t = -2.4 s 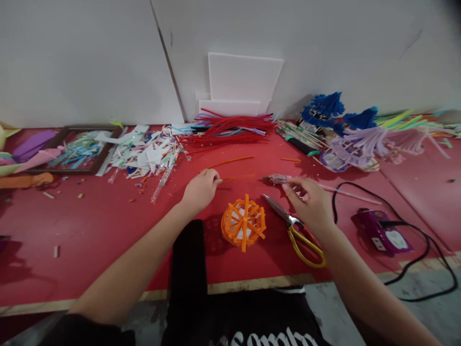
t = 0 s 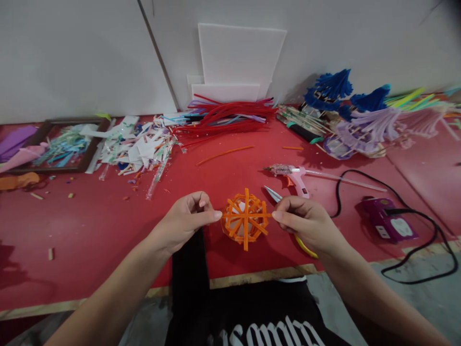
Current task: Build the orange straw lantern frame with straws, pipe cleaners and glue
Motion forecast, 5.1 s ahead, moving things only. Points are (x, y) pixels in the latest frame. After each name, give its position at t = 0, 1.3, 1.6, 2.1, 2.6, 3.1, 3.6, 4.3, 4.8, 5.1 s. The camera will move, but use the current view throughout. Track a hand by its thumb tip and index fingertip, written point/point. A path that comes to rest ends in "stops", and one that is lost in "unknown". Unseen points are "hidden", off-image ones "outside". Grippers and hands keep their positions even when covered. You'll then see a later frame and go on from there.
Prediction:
orange straw lantern frame: (245, 218) (245, 219) (232, 205) (231, 200) (231, 200) (234, 200) (232, 200) stops
orange straw piece: (247, 215) (249, 216) (233, 200) (230, 191) (230, 191) (245, 187) (246, 190) (246, 189) (247, 190) (230, 191)
pink hot glue gun: (292, 175) (295, 168) (295, 169) (320, 166) (310, 189) (298, 207) (294, 204) (293, 202) (299, 203) (317, 189)
left hand: (224, 215)/(199, 209) (252, 242)/(235, 194) (243, 224)/(223, 187) (218, 222)/(204, 185) (233, 188)/(234, 186) (238, 189)/(236, 188) (239, 189)/(238, 191) (237, 183)/(233, 172) (236, 182)/(232, 161) (243, 226)/(206, 181)
right hand: (271, 213)/(280, 222) (297, 175)/(297, 172) (295, 179)/(297, 174) (300, 179)/(299, 181) (293, 205)/(290, 199) (286, 224)/(281, 217) (281, 220)/(276, 216) (282, 218)/(276, 216) (290, 219)/(286, 214) (300, 202)/(301, 199)

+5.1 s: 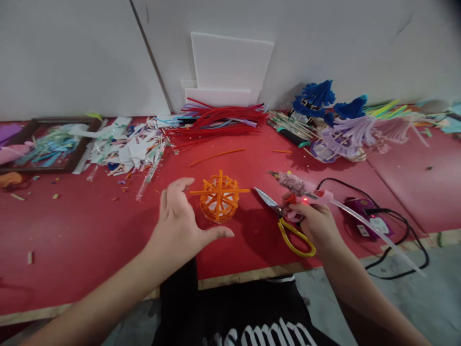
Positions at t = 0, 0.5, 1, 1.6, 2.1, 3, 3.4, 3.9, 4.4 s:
orange straw lantern frame: (220, 199) (220, 198) (213, 200) (213, 193) (215, 194) stops
pink hot glue gun: (301, 190) (265, 181) (287, 177) (286, 179) (279, 188) (269, 181) (270, 180) (270, 179) (274, 176)
left hand: (232, 226)/(197, 182) (209, 204)/(196, 187) (201, 219)/(197, 194) (221, 207)/(189, 175) (197, 204)/(180, 172) (219, 179)/(223, 178) (220, 178)/(223, 177) (221, 180)/(221, 173) (220, 179)/(219, 170)
right hand: (288, 203)/(288, 200) (252, 191)/(251, 191) (272, 191)/(271, 190) (273, 193)/(275, 200) (269, 203)/(266, 200) (264, 195)/(262, 196) (268, 196)/(264, 198) (268, 195)/(267, 199) (271, 192)/(273, 198)

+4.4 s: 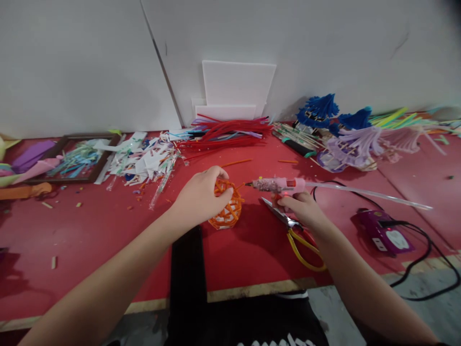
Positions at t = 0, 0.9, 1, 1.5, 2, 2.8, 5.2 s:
orange straw lantern frame: (225, 206) (227, 208) (226, 210) (228, 221) stops
yellow-handled scissors: (291, 225) (290, 224) (291, 225) (288, 235) (284, 233) (284, 233) (299, 237)
left hand: (229, 189)/(228, 180) (226, 232)/(205, 185) (228, 236)/(207, 189) (231, 240)/(225, 210) (229, 241)/(224, 213) (231, 243)/(223, 210) (224, 236)/(213, 213)
right hand: (279, 201)/(281, 208) (303, 243)/(300, 238) (312, 251)/(304, 237) (284, 250)/(294, 257) (282, 246)/(295, 256) (280, 250)/(303, 251) (292, 258)/(318, 263)

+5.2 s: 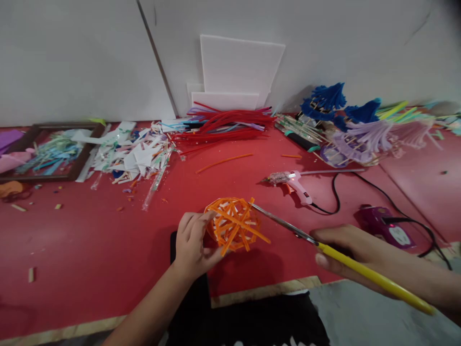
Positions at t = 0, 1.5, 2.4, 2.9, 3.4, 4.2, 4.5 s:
orange straw lantern frame: (233, 224) (226, 217) (231, 222) (232, 222) (231, 223) (224, 217) (227, 216)
yellow-handled scissors: (314, 242) (304, 241) (303, 252) (302, 250) (299, 249) (307, 245) (308, 258)
left hand: (229, 240)/(216, 215) (222, 233)/(204, 200) (232, 241)/(215, 212) (234, 247)/(217, 209) (238, 253)/(218, 208) (232, 235)/(205, 211) (240, 239)/(213, 206)
right hand: (305, 263)/(331, 267) (302, 257)/(322, 273) (297, 268)/(313, 280) (291, 262)/(316, 275) (286, 268)/(315, 273) (302, 261)/(322, 276) (308, 274)/(322, 287)

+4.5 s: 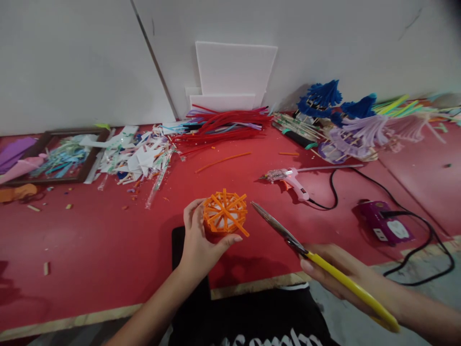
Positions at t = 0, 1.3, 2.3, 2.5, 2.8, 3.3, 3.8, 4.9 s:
orange straw lantern frame: (225, 212) (234, 220) (227, 222) (225, 225) (229, 226) stops
yellow-handled scissors: (301, 250) (309, 248) (314, 274) (310, 268) (309, 267) (304, 261) (302, 253) (302, 244)
left hand: (237, 233)/(211, 203) (232, 233)/(218, 207) (239, 252)/(206, 199) (242, 265)/(216, 205) (247, 268)/(217, 209) (251, 265)/(221, 212) (252, 253)/(227, 217) (228, 241)/(224, 210)
right hand: (299, 263)/(315, 278) (301, 268)/(333, 282) (313, 294)/(322, 294) (308, 293)/(321, 299) (305, 285)/(323, 299) (297, 277)/(320, 292) (291, 270)/(321, 282) (294, 263)/(324, 272)

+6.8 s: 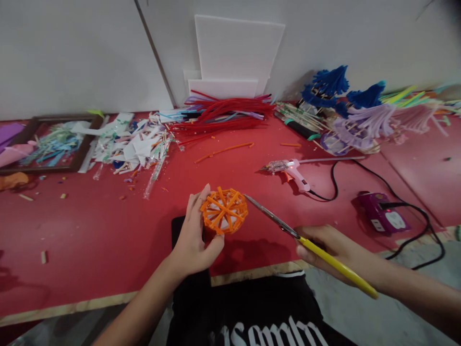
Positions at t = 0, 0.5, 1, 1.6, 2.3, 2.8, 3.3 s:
yellow-handled scissors: (296, 235) (299, 239) (298, 238) (295, 229) (300, 237) (298, 242) (298, 246)
left hand: (218, 231)/(209, 190) (222, 228)/(217, 194) (221, 229)/(216, 193) (236, 246)/(210, 191) (240, 235)/(198, 196) (230, 230)/(197, 186) unknown
right hand: (286, 251)/(314, 258) (289, 256)/(316, 262) (285, 256)/(317, 258) (285, 239)/(308, 250) (290, 248)/(313, 258) (290, 253)/(310, 264) (292, 259)/(310, 270)

